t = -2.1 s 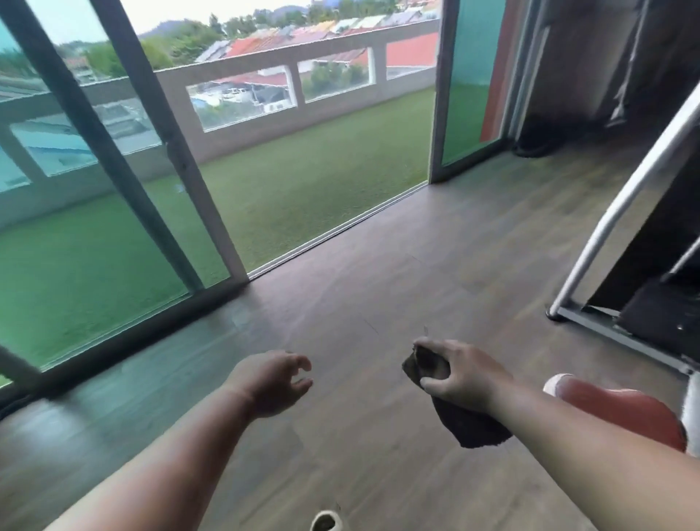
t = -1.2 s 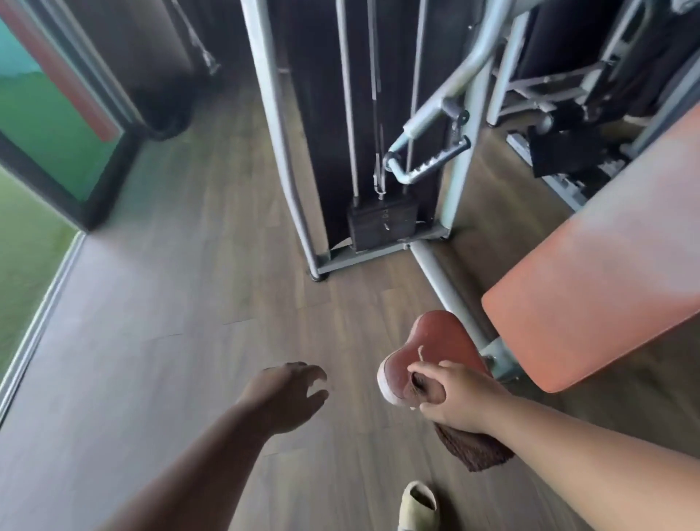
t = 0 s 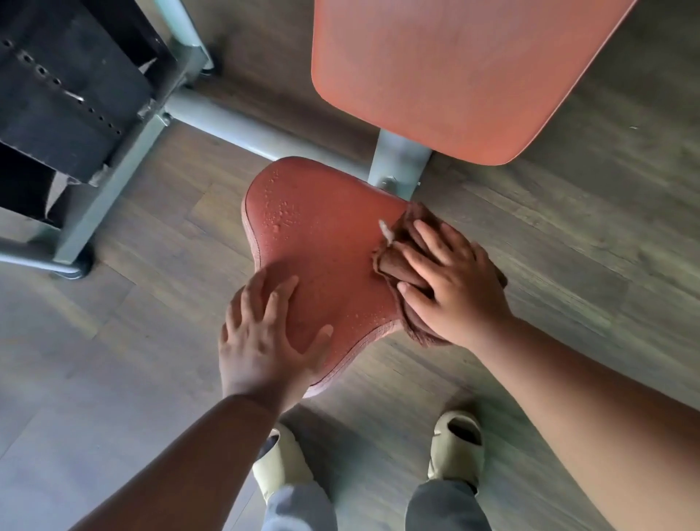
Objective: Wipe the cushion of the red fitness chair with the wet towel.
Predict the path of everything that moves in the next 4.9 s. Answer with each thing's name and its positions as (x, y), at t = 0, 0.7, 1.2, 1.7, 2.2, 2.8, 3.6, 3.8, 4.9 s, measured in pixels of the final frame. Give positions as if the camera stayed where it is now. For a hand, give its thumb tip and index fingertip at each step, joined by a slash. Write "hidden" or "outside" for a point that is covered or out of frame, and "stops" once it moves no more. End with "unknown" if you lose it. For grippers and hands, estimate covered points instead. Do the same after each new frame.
brown wet towel: (424, 272) (423, 254) (427, 276) (390, 243) (360, 221) (330, 196) (357, 229) (338, 254) (302, 322)
left hand: (327, 328)/(291, 281) (323, 329)/(287, 283) (323, 330)/(289, 283) (324, 333)/(290, 285) (325, 336)/(293, 285) (324, 334)/(292, 284) (321, 333)/(293, 286) (311, 317)/(284, 269) (353, 386)/(346, 311)
right hand: (409, 276)/(407, 239) (375, 266)/(373, 234) (392, 307)/(379, 272) (354, 267)/(337, 238) (337, 237)/(318, 213) (290, 190)/(284, 166) (314, 242)/(308, 214) (325, 242)/(311, 216) (416, 248)/(423, 214)

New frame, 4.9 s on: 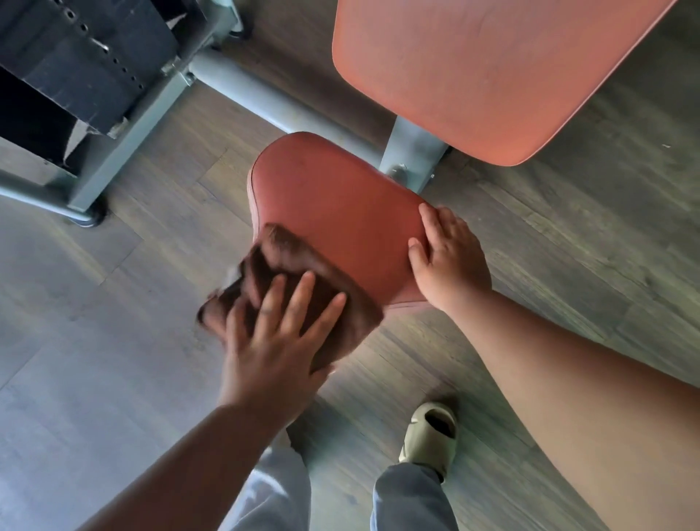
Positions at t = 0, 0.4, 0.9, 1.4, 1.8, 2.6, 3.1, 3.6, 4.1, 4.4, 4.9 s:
brown wet towel: (290, 296) (327, 271) (314, 287) (274, 292) (279, 218) (318, 151) (305, 156) (266, 269) (278, 302) (359, 267) (386, 269)
left hand: (332, 362)/(333, 290) (371, 333)/(376, 263) (357, 327)/(376, 280) (336, 351)/(309, 277) (330, 222)/(263, 176) (367, 174)/(367, 147) (347, 152)/(331, 133) (292, 265)/(239, 231) (327, 355)/(323, 303) (383, 312)/(412, 266) (306, 272)/(296, 233)
right hand: (413, 239)/(426, 206) (388, 228)/(405, 189) (388, 227)/(405, 188) (388, 226)/(404, 188) (388, 226)/(404, 189) (389, 228)/(405, 190) (389, 227)/(405, 190) (389, 227)/(404, 190) (393, 220)/(402, 187) (397, 223)/(398, 192) (327, 282)/(343, 245)

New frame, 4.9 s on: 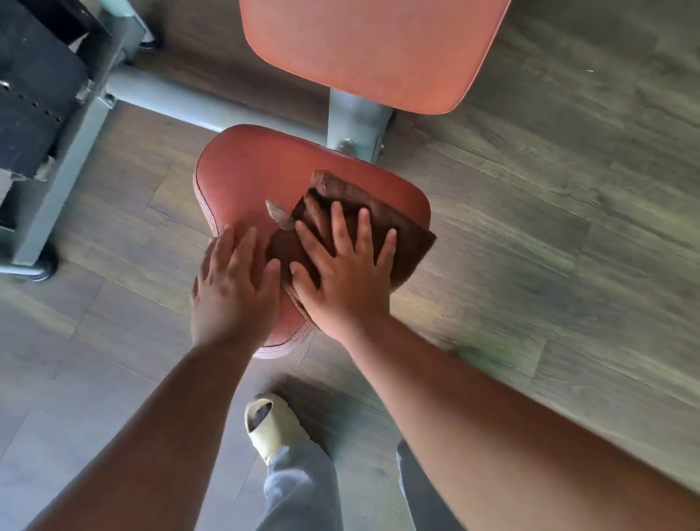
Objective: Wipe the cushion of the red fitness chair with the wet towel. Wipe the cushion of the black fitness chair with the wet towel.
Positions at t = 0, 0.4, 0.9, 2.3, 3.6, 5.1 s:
brown wet towel: (352, 239) (403, 211) (372, 212) (185, 414) hidden hidden
left hand: (274, 260)/(255, 225) (294, 253)/(258, 214) (293, 257)/(256, 213) outside unknown
right hand: (297, 265)/(305, 226) (384, 190)/(403, 177) (339, 247)/(334, 209) (118, 357)/(169, 397) unknown

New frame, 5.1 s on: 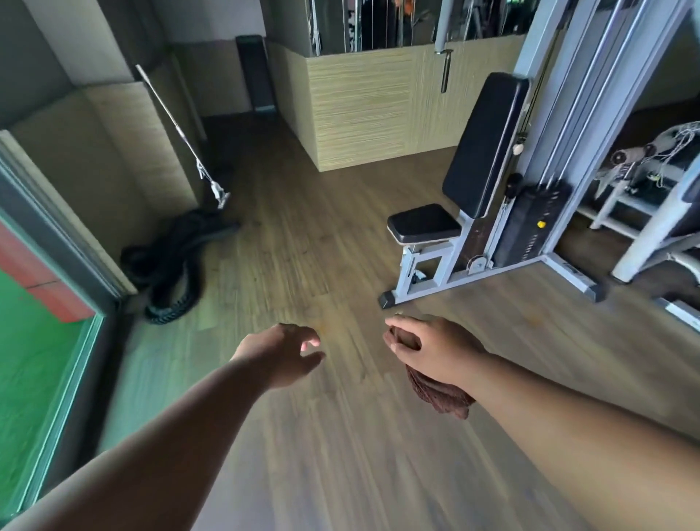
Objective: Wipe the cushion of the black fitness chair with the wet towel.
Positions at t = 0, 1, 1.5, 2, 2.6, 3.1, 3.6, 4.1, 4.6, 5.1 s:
brown wet towel: (433, 381) (447, 207) (445, 197) (446, 215) (435, 227) (442, 225) (436, 212) (443, 219) (438, 211) (426, 209)
left hand: (327, 351)/(323, 340) (398, 186)/(397, 188) (407, 187)/(406, 189) (409, 215)/(406, 212) stops
right hand: (393, 341)/(387, 315) (434, 187)/(435, 182) (438, 183)/(440, 179) (438, 218)/(445, 210) (424, 230)/(429, 225) (432, 227)/(438, 221) (424, 208)/(429, 204) (430, 218)/(433, 215) (427, 212)/(432, 208) (414, 203)/(419, 209)

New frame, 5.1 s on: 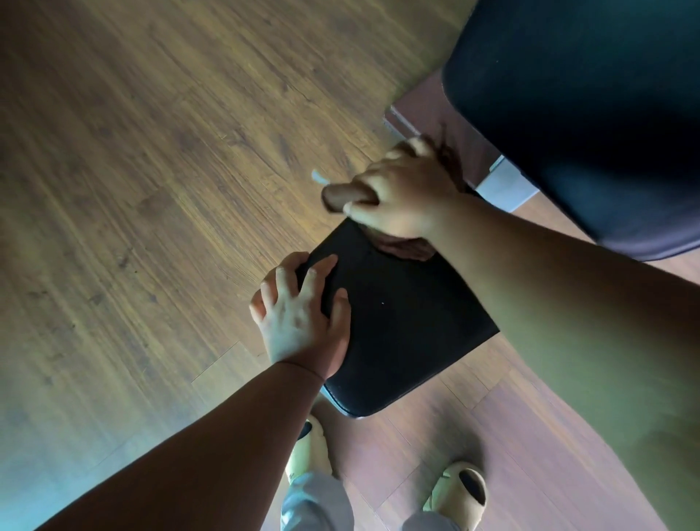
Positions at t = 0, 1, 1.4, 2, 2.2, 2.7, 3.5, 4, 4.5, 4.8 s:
brown wet towel: (399, 203) (385, 264) (393, 262) (380, 249) (395, 233) (333, 353) (376, 355) (455, 285) (372, 347) (403, 241)
left hand: (339, 292)/(329, 260) (309, 276)/(307, 246) (436, 278)/(419, 216) (450, 255)/(406, 187) (438, 233)/(385, 170) (385, 366)/(320, 317) (396, 392)/(415, 337) (493, 330)/(505, 265) (411, 399)/(405, 320) (470, 270)/(443, 187)
right hand: (350, 198)/(368, 194) (355, 258)/(353, 229) (493, 254)/(496, 220) (484, 257)/(496, 217) (484, 257)/(496, 216) (485, 258)/(498, 216) (489, 258)/(497, 216) (503, 240)/(490, 214) (487, 256)/(497, 214) (487, 256)/(496, 216)

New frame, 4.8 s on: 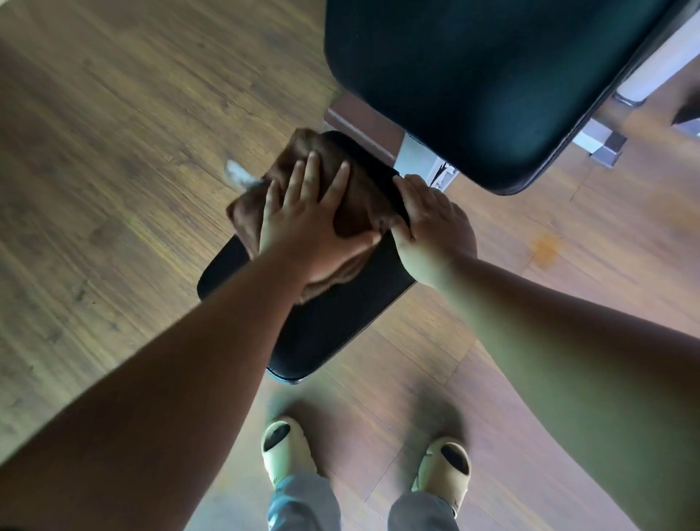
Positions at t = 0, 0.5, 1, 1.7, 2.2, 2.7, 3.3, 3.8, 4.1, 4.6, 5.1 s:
brown wet towel: (314, 210) (289, 309) (322, 189) (311, 211) (307, 267) (318, 261) (302, 188) (352, 262) (361, 272) (332, 306) (467, 447)
left hand: (377, 226)/(343, 156) (337, 342)/(321, 282) (368, 210)/(357, 163) (361, 225)/(348, 176) (358, 263)/(348, 213) (306, 277)/(295, 240) (210, 218)/(225, 234) (204, 223)/(228, 242) (209, 227)/(227, 238) (215, 230)/(227, 237) (226, 388)/(229, 358)
right hand: (396, 214)/(400, 178) (398, 213)/(401, 174) (397, 218)/(401, 182) (395, 212)/(400, 179) (399, 213)/(403, 177) (349, 228)/(350, 180) (273, 199)/(272, 165) (314, 288)/(327, 241) (351, 292)/(347, 253) (327, 324)/(330, 290) (473, 449)/(461, 412)

